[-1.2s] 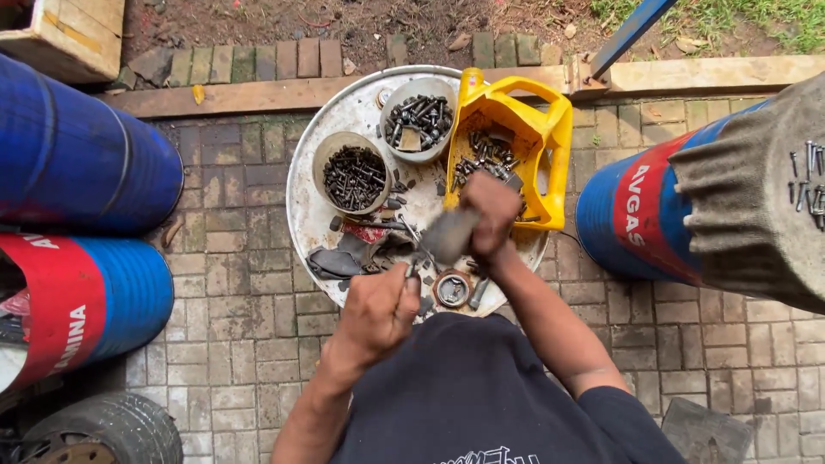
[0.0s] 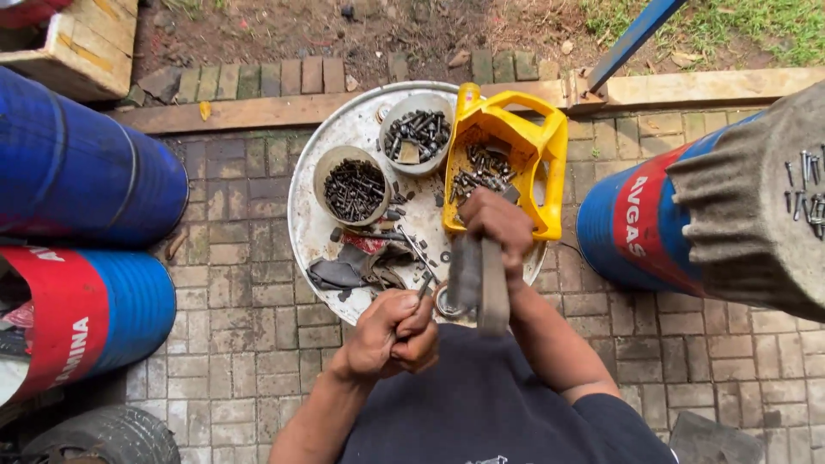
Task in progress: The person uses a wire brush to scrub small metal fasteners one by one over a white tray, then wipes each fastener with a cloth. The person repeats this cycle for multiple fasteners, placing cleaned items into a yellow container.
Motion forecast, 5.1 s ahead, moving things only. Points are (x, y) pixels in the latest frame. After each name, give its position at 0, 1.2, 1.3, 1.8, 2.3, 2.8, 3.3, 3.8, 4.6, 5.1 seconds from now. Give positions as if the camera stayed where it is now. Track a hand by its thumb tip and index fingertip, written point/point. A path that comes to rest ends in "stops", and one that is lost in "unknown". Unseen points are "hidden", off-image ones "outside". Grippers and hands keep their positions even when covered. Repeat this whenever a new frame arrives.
wire brush: (480, 273) (404, 248) stops
gray-brown cloth: (384, 267) (384, 267) (384, 267) (395, 251) (394, 309) (405, 313) (420, 327) (443, 304) (444, 327) (441, 332)
small metal bolt: (423, 287) hidden hidden hidden hidden hidden hidden (415, 310) (423, 319) (427, 326)
left hand: (413, 299)/(399, 335) (376, 268)/(380, 288) (380, 269)/(375, 289) (391, 305)/(366, 323) (391, 309)/(363, 311) (394, 326)/(359, 342) (405, 315)/(394, 306) (403, 315)/(389, 322) (403, 319)/(393, 324) (406, 334)/(409, 329)
right hand: (511, 265)/(472, 246) (407, 261)/(412, 239) (403, 260)/(408, 251) (393, 296)/(390, 293) (390, 295)/(399, 298) (411, 325)/(406, 311) (422, 279)/(434, 314) (485, 314)/(460, 308) (452, 265)/(438, 281) (433, 327)/(431, 320)

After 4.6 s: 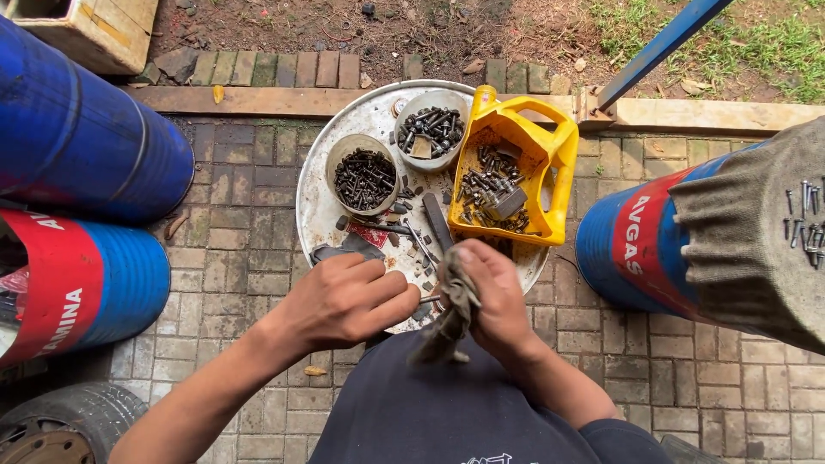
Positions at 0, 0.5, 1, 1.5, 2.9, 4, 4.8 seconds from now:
gray-brown cloth: (450, 307) (453, 301) (458, 294) (467, 307) (456, 316) hidden hidden
small metal bolt: (429, 298) (434, 304) (433, 306) (436, 316) (438, 309) hidden hidden
left hand: (411, 295)/(399, 301) (414, 308)/(415, 306) (417, 306)/(411, 304) (419, 317)/(420, 313) (421, 309)/(422, 305) (457, 289)/(441, 308) (458, 298)/(472, 273)
right hand: (460, 252)/(444, 266) (440, 305)/(438, 298) (470, 251)/(462, 259) (470, 339)/(460, 324) (450, 313)/(448, 311) (476, 274)/(464, 288) (473, 258)/(476, 264)

